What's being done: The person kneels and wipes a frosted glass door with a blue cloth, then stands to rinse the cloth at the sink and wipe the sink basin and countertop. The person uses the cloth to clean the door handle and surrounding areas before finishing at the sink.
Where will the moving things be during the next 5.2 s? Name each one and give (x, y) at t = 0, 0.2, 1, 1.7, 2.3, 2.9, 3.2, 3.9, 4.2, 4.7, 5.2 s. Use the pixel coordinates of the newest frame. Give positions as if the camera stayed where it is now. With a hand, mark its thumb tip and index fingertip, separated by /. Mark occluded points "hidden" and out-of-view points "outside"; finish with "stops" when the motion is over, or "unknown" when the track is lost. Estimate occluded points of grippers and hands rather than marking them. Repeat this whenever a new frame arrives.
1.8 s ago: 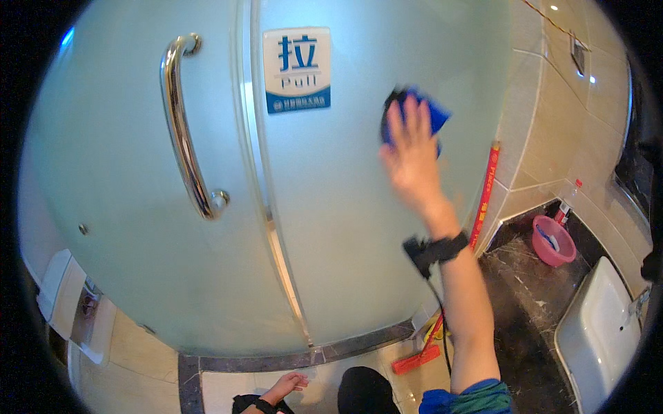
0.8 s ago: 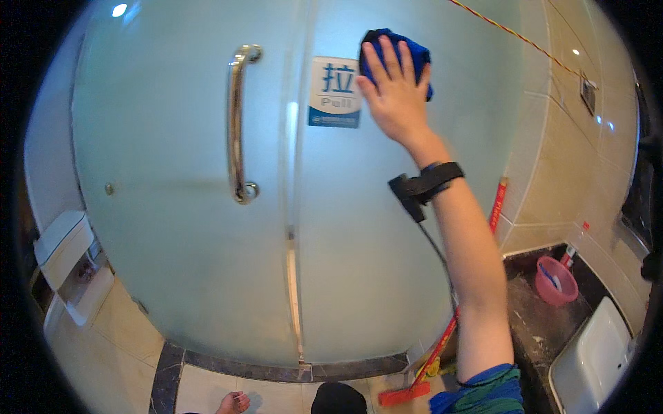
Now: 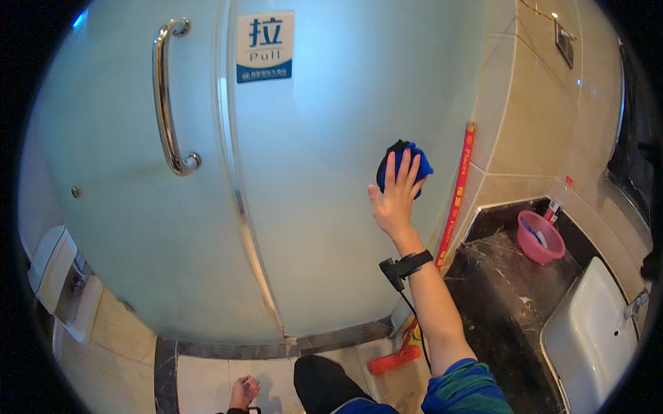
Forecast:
blue and black cloth: (404, 167) (442, 109) (334, 156) (278, 241) (298, 271) (320, 201) (351, 133) (429, 154) (466, 82) (423, 218) (450, 145)
left hand: (244, 379)/(248, 379) (229, 371)/(233, 371) (239, 358)/(244, 358) (246, 355)/(251, 356) (244, 360)/(251, 360) (250, 356)/(255, 355) (249, 356)/(254, 356) (253, 358)/(259, 359) (254, 360)/(260, 360) (252, 361)/(257, 363) (251, 362)/(256, 364)
right hand: (367, 182)/(391, 149) (414, 118)/(430, 92) (320, 195)/(309, 161) (291, 266)/(275, 250) (301, 296)/(279, 284) (309, 238)/(293, 209) (333, 164)/(329, 134) (404, 168)/(418, 143) (442, 85)/(455, 61) (399, 228)/(421, 207) (430, 154)/(450, 131)

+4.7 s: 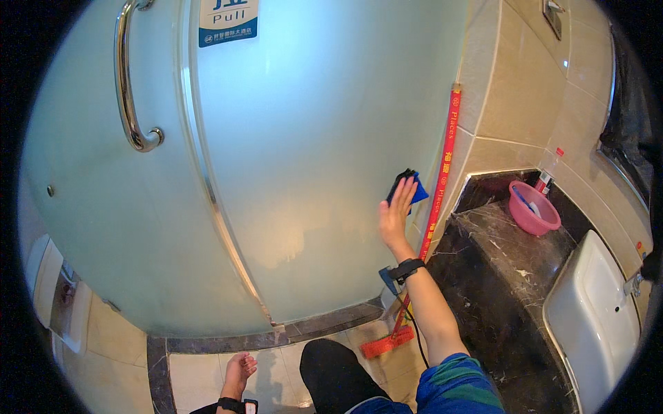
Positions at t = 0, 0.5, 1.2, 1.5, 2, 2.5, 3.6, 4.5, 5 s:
blue and black cloth: (409, 189) (436, 109) (394, 218) (248, 250) (266, 263) (327, 174) (346, 290) (346, 290) (383, 275)
left hand: (241, 353)/(247, 355) (240, 355)/(245, 356) (237, 360)/(243, 360) (234, 360)/(240, 359) (236, 364)/(242, 362) (243, 370)/(249, 369) (242, 373)/(248, 374) (235, 372)/(242, 373) (257, 370)/(264, 373)
right hand: (385, 200)/(406, 178) (415, 119)/(435, 96) (372, 224)/(396, 205) (251, 285)/(234, 258) (271, 286)/(252, 276) (309, 200)/(308, 173) (351, 279)/(361, 283) (347, 279)/(355, 282) (375, 268)/(390, 267)

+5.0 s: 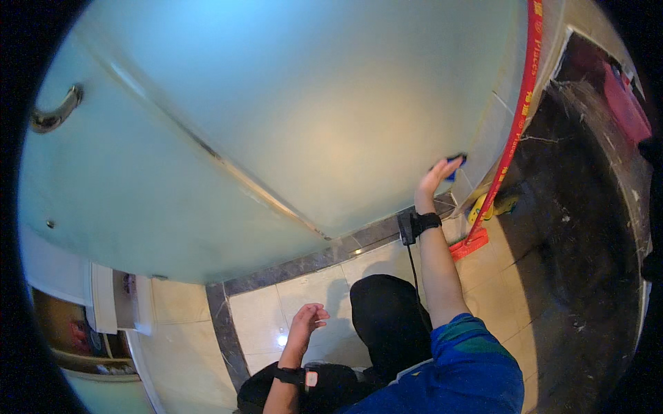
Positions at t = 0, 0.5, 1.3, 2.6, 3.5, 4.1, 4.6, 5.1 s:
blue and black cloth: (454, 166) (484, 28) outside (334, 220) (374, 209) (338, 233) (456, 163) (372, 213)
left hand: (312, 307)/(320, 308) (301, 312)/(310, 313) (302, 310)/(313, 311) (306, 314)/(316, 312) (305, 331)/(314, 328) (312, 325)/(322, 324) (299, 325)/(310, 324) (289, 323)/(302, 323)
right hand: (444, 157)/(461, 155) (451, 44)/(471, 18) outside (351, 233)/(336, 227) (383, 226)/(375, 214) (351, 253)/(341, 238) (454, 159)/(460, 159) (359, 211)/(374, 198)

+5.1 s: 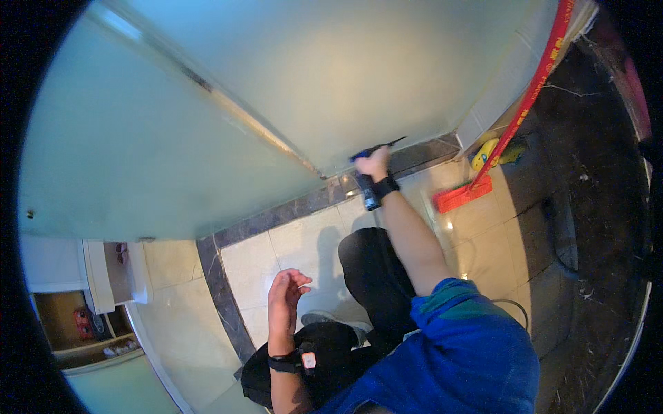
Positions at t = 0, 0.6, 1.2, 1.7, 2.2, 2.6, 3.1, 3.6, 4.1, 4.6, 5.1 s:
blue and black cloth: (371, 150) (469, 80) (437, 129) (390, 36) (410, 125) (380, 100) (275, 59) (346, 157) outside outside (393, 117)
left hand: (284, 275)/(298, 274) (290, 277)/(303, 277) (302, 272)/(315, 273) (289, 268)/(302, 267) (292, 278)/(304, 275) (292, 272)/(306, 270) (309, 275)/(320, 270) (294, 277)/(306, 272) (285, 260)/(298, 256) (286, 253)/(298, 249) (278, 262)/(290, 258)
right hand: (357, 148)/(373, 135) (456, 77)/(475, 76) (444, 125)/(444, 131) (371, 66)/(369, 36) (417, 114)/(424, 111) (391, 120)/(369, 122) (303, 91)/(261, 90) (356, 168)/(333, 170) (325, 35)/(284, 25) outside (404, 136)/(383, 120)

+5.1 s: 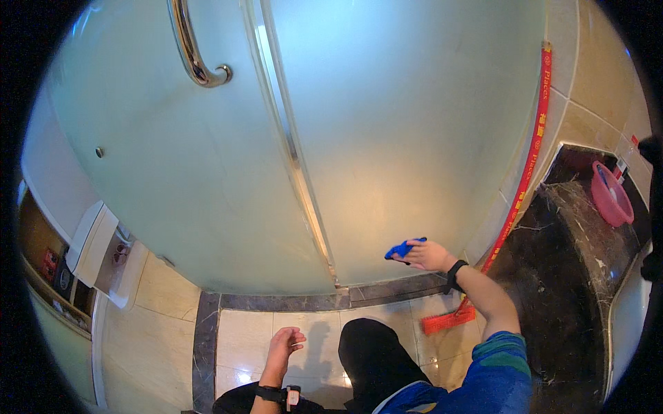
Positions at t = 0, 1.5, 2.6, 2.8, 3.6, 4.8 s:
blue and black cloth: (403, 249) (342, 10) (314, 3) (301, 85) (275, 53) outside
left hand: (288, 329)/(297, 330) (292, 314)/(302, 314) (297, 312)/(306, 313) (295, 316)/(306, 316) (296, 309)/(307, 309) (291, 301)/(301, 301)
right hand: (407, 264)/(395, 250) (345, 49)/(328, 14) (333, 25)/(280, 7) (316, 99)/(273, 91) (281, 78)/(251, 56) outside

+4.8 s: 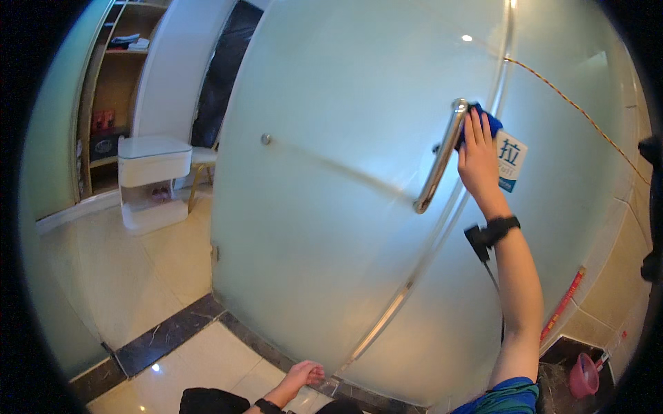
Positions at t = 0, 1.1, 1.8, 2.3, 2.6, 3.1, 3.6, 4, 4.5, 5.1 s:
blue and black cloth: (480, 123) (338, 320) (429, 84) (345, 43) (424, 39) (323, 19) (457, 30) (463, 58) (396, 96) (384, 127)
left hand: (313, 363)/(320, 368) (319, 367)/(327, 371) (300, 337)/(307, 341) (280, 315)/(286, 320) (287, 318)/(293, 325) (274, 313)/(280, 319) (272, 323)/(273, 327) (280, 327)/(281, 335) (301, 333)/(304, 341) (310, 340)/(313, 347)
right hand: (466, 150)/(468, 120) (349, 331)/(331, 319) (415, 90)/(430, 68) (340, 59)/(334, 39) (406, 46)/(414, 28) (318, 34)/(315, 18) (438, 28)/(458, 19) (439, 56)/(459, 43) (380, 122)/(382, 95) (372, 155)/(368, 126)

